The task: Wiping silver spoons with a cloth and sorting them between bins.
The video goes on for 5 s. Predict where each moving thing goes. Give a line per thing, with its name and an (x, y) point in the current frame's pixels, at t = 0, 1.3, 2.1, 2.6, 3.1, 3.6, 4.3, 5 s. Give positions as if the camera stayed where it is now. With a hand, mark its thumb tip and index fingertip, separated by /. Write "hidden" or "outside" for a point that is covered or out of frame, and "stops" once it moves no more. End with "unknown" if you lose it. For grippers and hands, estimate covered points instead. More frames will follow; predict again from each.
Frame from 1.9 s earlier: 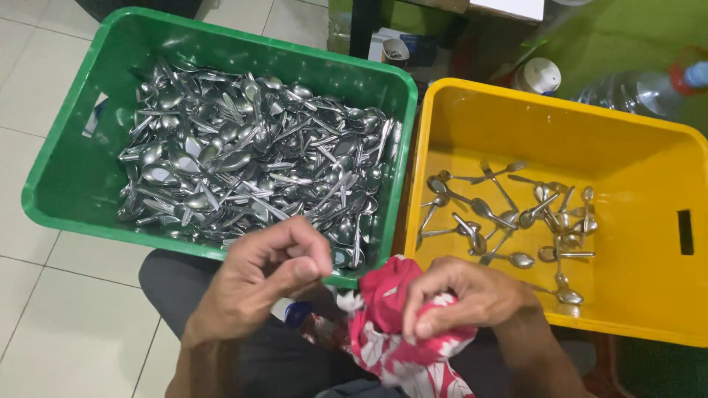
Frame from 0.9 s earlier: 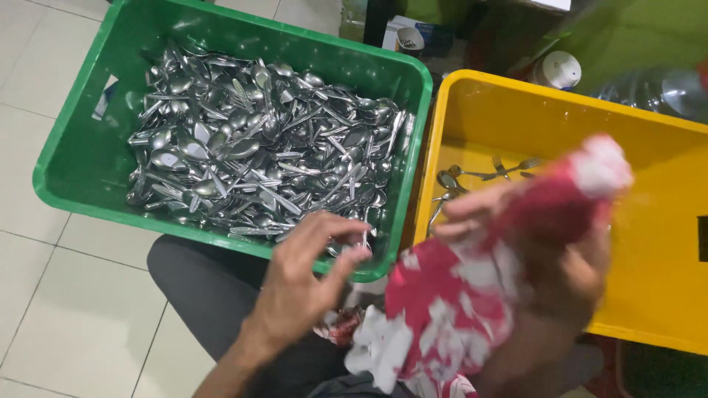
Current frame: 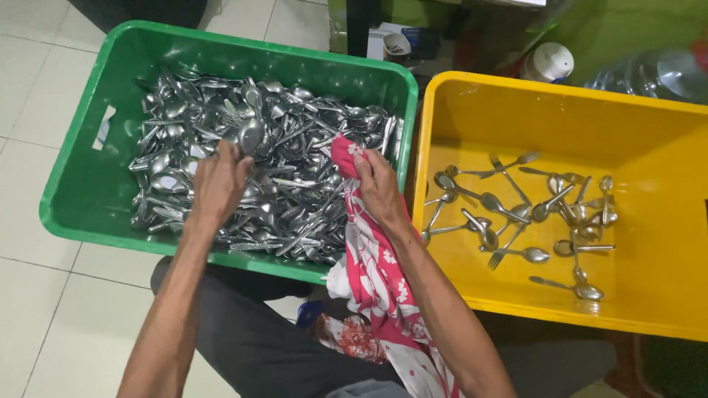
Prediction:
pink and white floral cloth: (378, 271) (374, 279) (375, 277) (376, 288) (383, 295) (377, 298) (376, 286) (375, 292)
large silver spoon: (248, 142) (319, 187) (324, 186) (319, 200) (281, 160) (295, 164) (303, 188) (321, 203)
left hand: (253, 161)/(240, 164) (316, 197)/(321, 219) (322, 204)/(326, 218) (313, 165)/(329, 153) (251, 126)/(267, 114) (263, 124)/(270, 121) (277, 140)/(320, 150) (311, 148)/(341, 166)
right hand: (355, 160)/(349, 164) (335, 161)/(327, 150) (348, 156)/(341, 154) (319, 176)/(317, 163) (322, 201)/(321, 196) (313, 201)/(313, 186) (328, 174)/(321, 159) (321, 181)/(314, 176)

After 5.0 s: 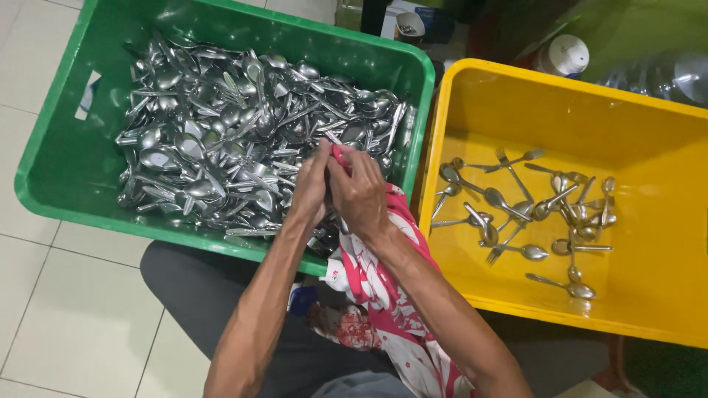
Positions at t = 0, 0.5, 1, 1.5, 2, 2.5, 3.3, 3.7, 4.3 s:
large silver spoon: (330, 193) (306, 178) (353, 149) (402, 120) (319, 159) (302, 155) (302, 164) (303, 168) (332, 169)
left hand: (323, 136)/(352, 155) (281, 121)/(303, 135) (301, 132)/(321, 159) (357, 161)/(371, 153) (299, 136)/(306, 109) (288, 117)/(313, 108) (312, 144)/(339, 136) (288, 137)/(308, 131) (319, 155)/(339, 160)
right hand: (331, 170)/(324, 165) (330, 212)/(330, 214) (326, 199)/(325, 200) (387, 152)/(375, 158) (332, 183)/(331, 191) (321, 204)/(316, 193) (331, 181)/(328, 175) (332, 210)/(326, 212) (330, 194)/(326, 189)

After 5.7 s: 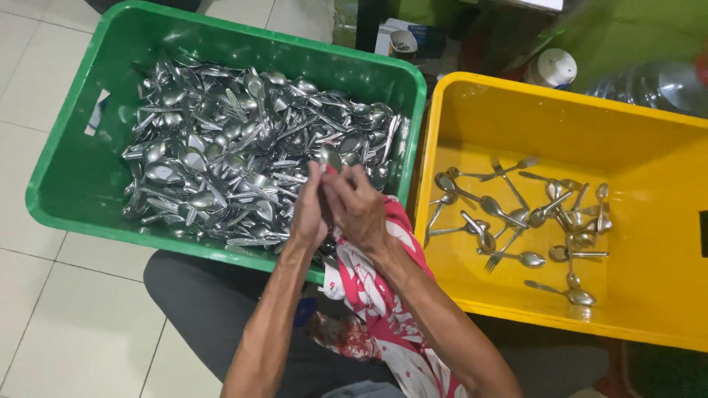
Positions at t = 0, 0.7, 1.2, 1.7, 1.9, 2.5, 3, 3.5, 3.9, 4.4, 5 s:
large silver spoon: (327, 161) (301, 173) (381, 190) (464, 208) (498, 215) stops
silver fork: hidden hidden hidden hidden hidden (247, 137) (319, 179) (324, 168) (313, 160) (358, 131) (315, 149)
left hand: (315, 163)/(343, 157) (297, 144)/(294, 141) (304, 145)/(337, 144) (341, 126)/(341, 87) (407, 171)/(404, 140) (241, 152)/(240, 156) (306, 157)/(304, 155) (319, 147)/(319, 148) (301, 132)/(305, 133) (368, 235)/(373, 228) (321, 151)/(347, 153)
right hand: (331, 184)/(328, 181) (319, 206)/(322, 203) (323, 194)/(315, 175) (316, 239)/(319, 225) (322, 229)/(326, 226) (340, 181)/(353, 178) (342, 183)/(337, 171) (334, 186)/(335, 195) (332, 196)/(333, 204) (367, 163)/(358, 174) (333, 188)/(332, 199)

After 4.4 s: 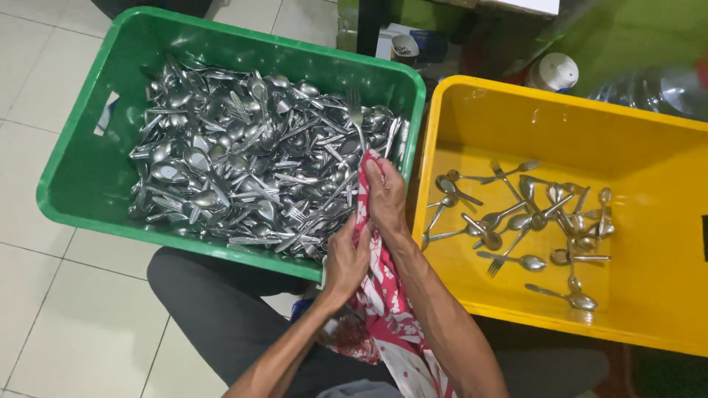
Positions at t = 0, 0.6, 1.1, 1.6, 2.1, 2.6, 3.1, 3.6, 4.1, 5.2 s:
pink and white floral cloth: (384, 287) (373, 288) (371, 294) (373, 283) (372, 280) (370, 283) (369, 284) (371, 284) (374, 293) (372, 294)
silver fork: (360, 130) (315, 148) (316, 190) (315, 187) (327, 198) (322, 198) (333, 192) (335, 188) (306, 184) (304, 150)
left hand: (367, 233)/(373, 226) (322, 150)/(349, 152) (315, 202)/(328, 216) (310, 209)/(319, 206) (320, 212)/(333, 209) (316, 214)/(326, 211) (335, 204)/(333, 206) (329, 209)/(338, 212) (318, 172)/(321, 177) (313, 161)/(337, 158)
right hand: (368, 162)/(359, 173) (334, 186)/(333, 197) (326, 183)/(330, 182) (356, 165)/(356, 156) (358, 156)/(352, 150) (338, 162)/(338, 163) (354, 167)/(354, 167) (347, 166)/(344, 177) (329, 197)/(330, 204) (330, 199)/(328, 210)

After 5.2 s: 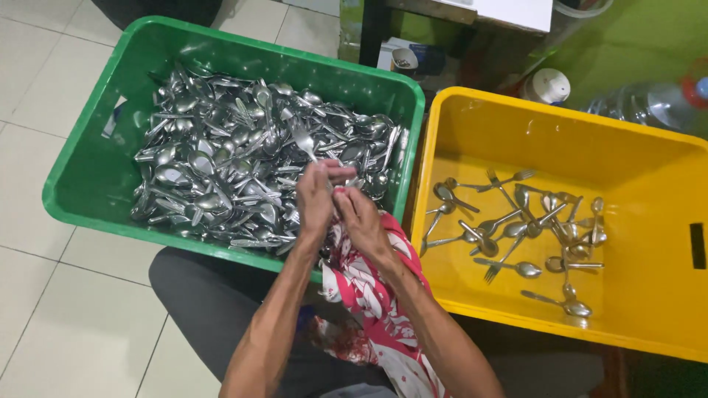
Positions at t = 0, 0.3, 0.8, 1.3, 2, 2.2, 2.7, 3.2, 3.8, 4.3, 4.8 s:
pink and white floral cloth: (374, 296) (371, 289) (378, 277) (377, 278) (372, 297) (371, 298) (373, 302) (373, 298) (377, 300) (369, 284) (370, 281)
silver fork: (311, 154) (315, 159) (321, 188) (332, 197) (320, 190) (310, 197) (305, 174) (320, 205) (491, 220) stops
left hand: (319, 165)/(341, 163) (306, 175)/(325, 176) (316, 213)/(324, 206) (316, 222)/(327, 211) (331, 197)/(324, 191) (308, 178)/(333, 187) (299, 186)/(319, 184) (317, 221)/(322, 208) (400, 189)/(398, 171) (269, 167)/(257, 163) (316, 155)/(318, 159)
right hand: (334, 203)/(332, 214) (361, 181)/(351, 167) (368, 165)/(374, 151) (366, 159)/(367, 156) (336, 201)/(337, 188) (322, 221)/(320, 211) (346, 222)/(345, 214) (341, 187)/(340, 181) (344, 205)/(345, 200) (339, 190)/(340, 197) (354, 182)/(340, 188)

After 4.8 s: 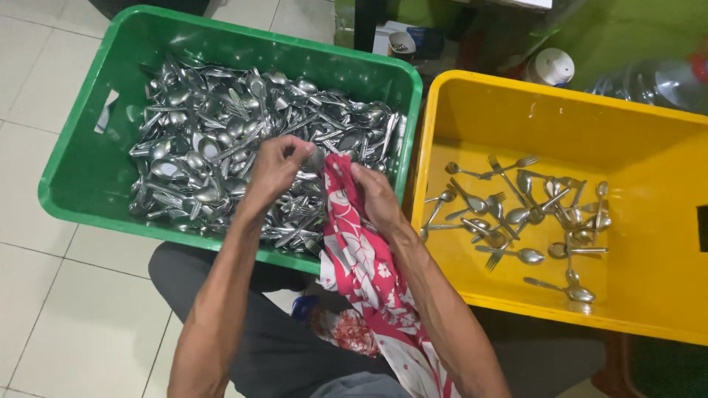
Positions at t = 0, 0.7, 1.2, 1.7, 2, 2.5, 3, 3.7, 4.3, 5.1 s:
pink and white floral cloth: (368, 276) (368, 283) (372, 286) (370, 289) (373, 281) (372, 280) (372, 290) (372, 285) (371, 296) (374, 290)
small silver spoon: (316, 163) (318, 157) (343, 136) (313, 151) (320, 158) (331, 186) (329, 199) (320, 188) (315, 183) (310, 177)
left hand: (312, 150)/(315, 153) (307, 137)/(311, 148) (354, 216)/(355, 217) (318, 164)/(338, 161) (305, 179)/(323, 183) (317, 209)/(334, 216) (320, 209)/(329, 218) (317, 179)/(312, 181) (309, 162)/(328, 163) (299, 183)/(316, 188)
right hand: (351, 176)/(336, 183) (330, 193)/(333, 200) (350, 173)/(349, 182) (329, 190)/(329, 194) (355, 177)/(351, 178) (364, 160)/(359, 159) (334, 184)/(340, 187) (324, 187)/(335, 206) (331, 209)/(325, 193) (340, 186)/(333, 179)

